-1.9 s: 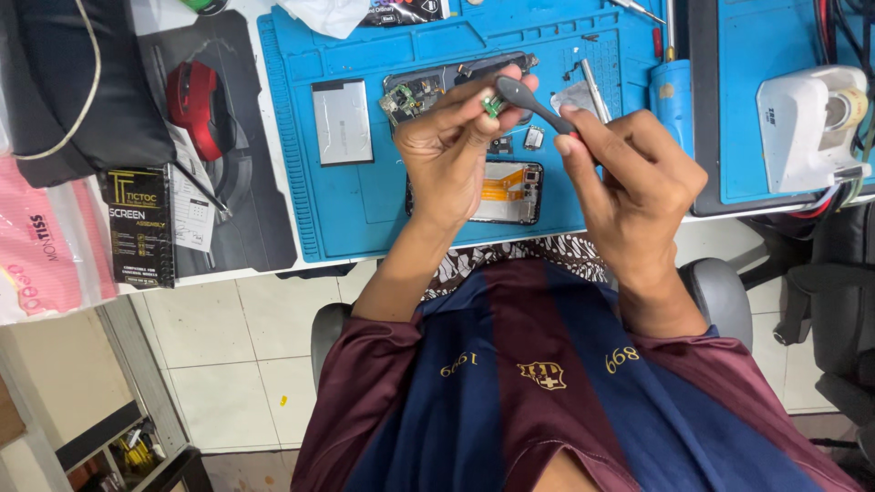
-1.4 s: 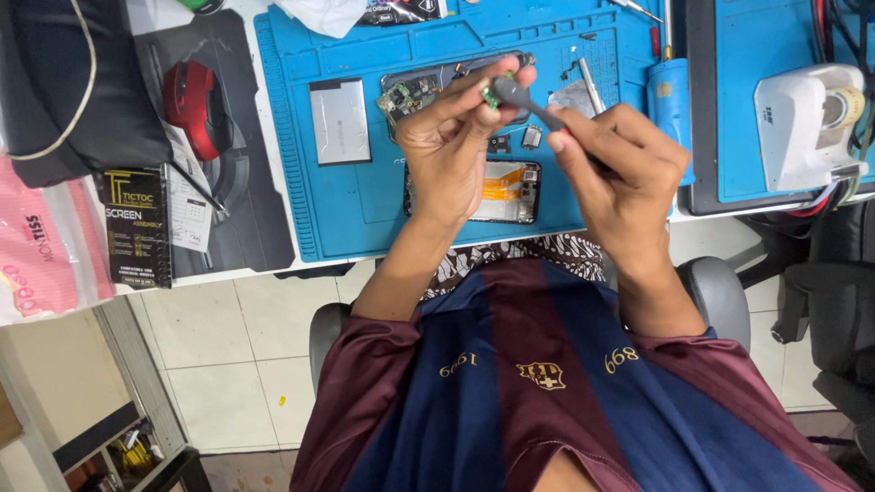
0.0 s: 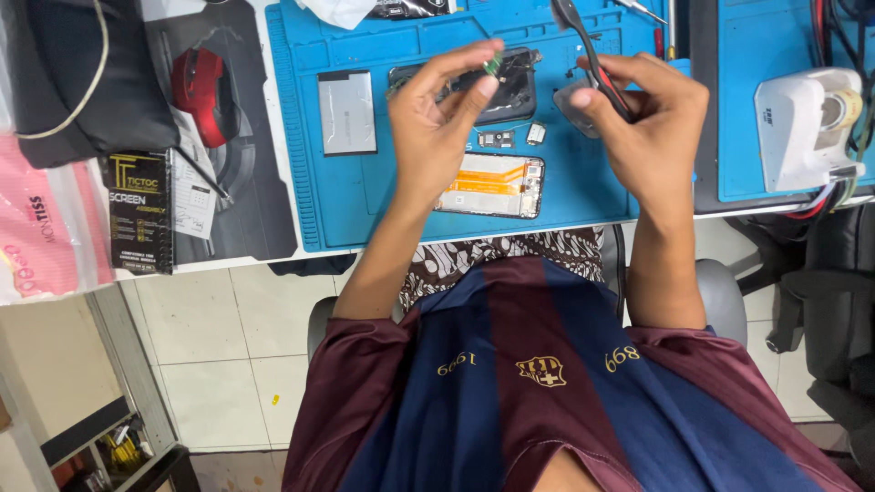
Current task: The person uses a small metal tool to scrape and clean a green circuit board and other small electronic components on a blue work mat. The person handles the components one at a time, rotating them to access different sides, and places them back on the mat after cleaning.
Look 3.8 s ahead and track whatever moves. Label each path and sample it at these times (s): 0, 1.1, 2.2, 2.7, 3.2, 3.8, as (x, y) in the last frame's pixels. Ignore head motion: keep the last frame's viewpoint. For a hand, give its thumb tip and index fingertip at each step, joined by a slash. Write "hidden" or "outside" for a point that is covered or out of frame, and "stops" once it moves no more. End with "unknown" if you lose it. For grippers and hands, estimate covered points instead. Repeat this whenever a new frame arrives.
dark toothbrush with red-striped handle: (593, 63) (546, 51) (577, 50) (576, 45) stops
small green circuit board: (492, 64) (501, 62) (529, 83) (536, 91) (537, 96) (539, 101)
left hand: (494, 80)/(492, 53) (494, 78)/(501, 52) (518, 107)/(518, 83) (520, 113)/(526, 87) (522, 117)/(527, 91) (522, 121)/(528, 96)
right hand: (577, 93)/(588, 66) (533, 86)/(540, 81) (562, 97)/(551, 114) (559, 93)/(549, 103) (549, 98)/(538, 104) (555, 95)/(542, 101)

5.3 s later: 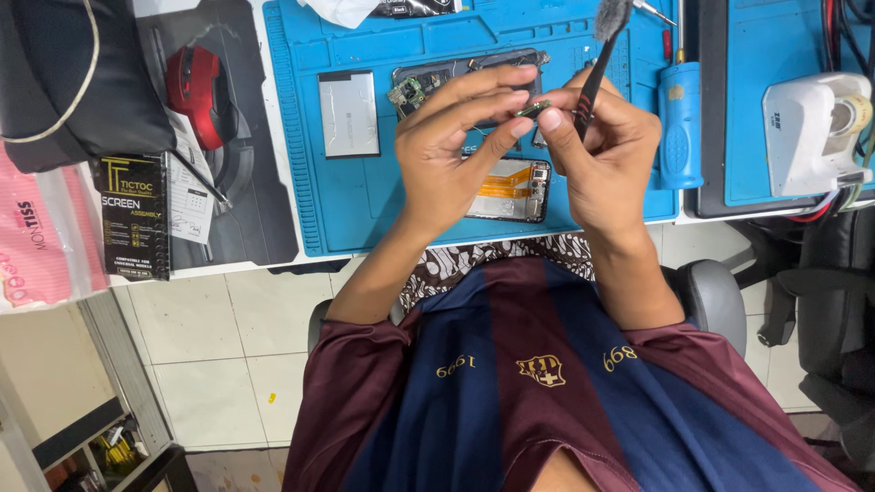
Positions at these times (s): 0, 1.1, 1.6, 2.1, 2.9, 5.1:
dark toothbrush with red-striped handle: (596, 74) (574, 52) (554, 52) (556, 97) (562, 107) hidden
small green circuit board: (533, 109) (532, 90) (520, 82) hidden hidden hidden
small silver rectangular component: (539, 138) (539, 138) (539, 138) (539, 138) (532, 129) (491, 77)
left hand: (528, 124)/(525, 96) (526, 97)/(507, 48) (506, 107)/(503, 75) (507, 129)/(505, 111) (533, 150)/(531, 107) (494, 93)/(490, 67)
right hand: (544, 114)/(541, 106) (550, 85)/(556, 84) (544, 76)/(547, 74) (543, 147)/(562, 109) (536, 144)/(546, 111) outside

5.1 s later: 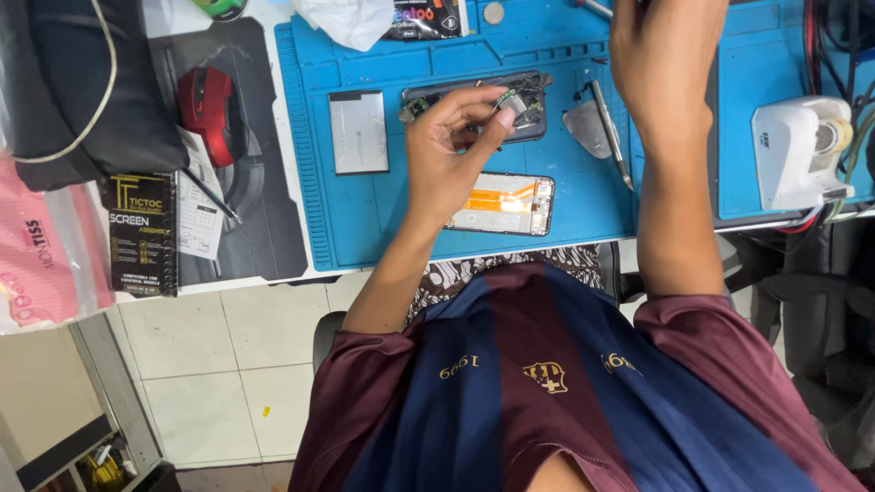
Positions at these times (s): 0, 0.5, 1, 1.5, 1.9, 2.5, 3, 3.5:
dark toothbrush with red-striped handle: hidden (559, 39) (569, 45) (597, 51) (605, 42) (548, 114) (558, 111) (569, 113)
right hand: outside (591, 64)/(573, 20) (598, 82)/(581, 37) (626, 89)/(616, 40) (627, 89)/(612, 51) (574, 135)/(567, 113) (577, 139)/(573, 110) (579, 138)/(576, 113)

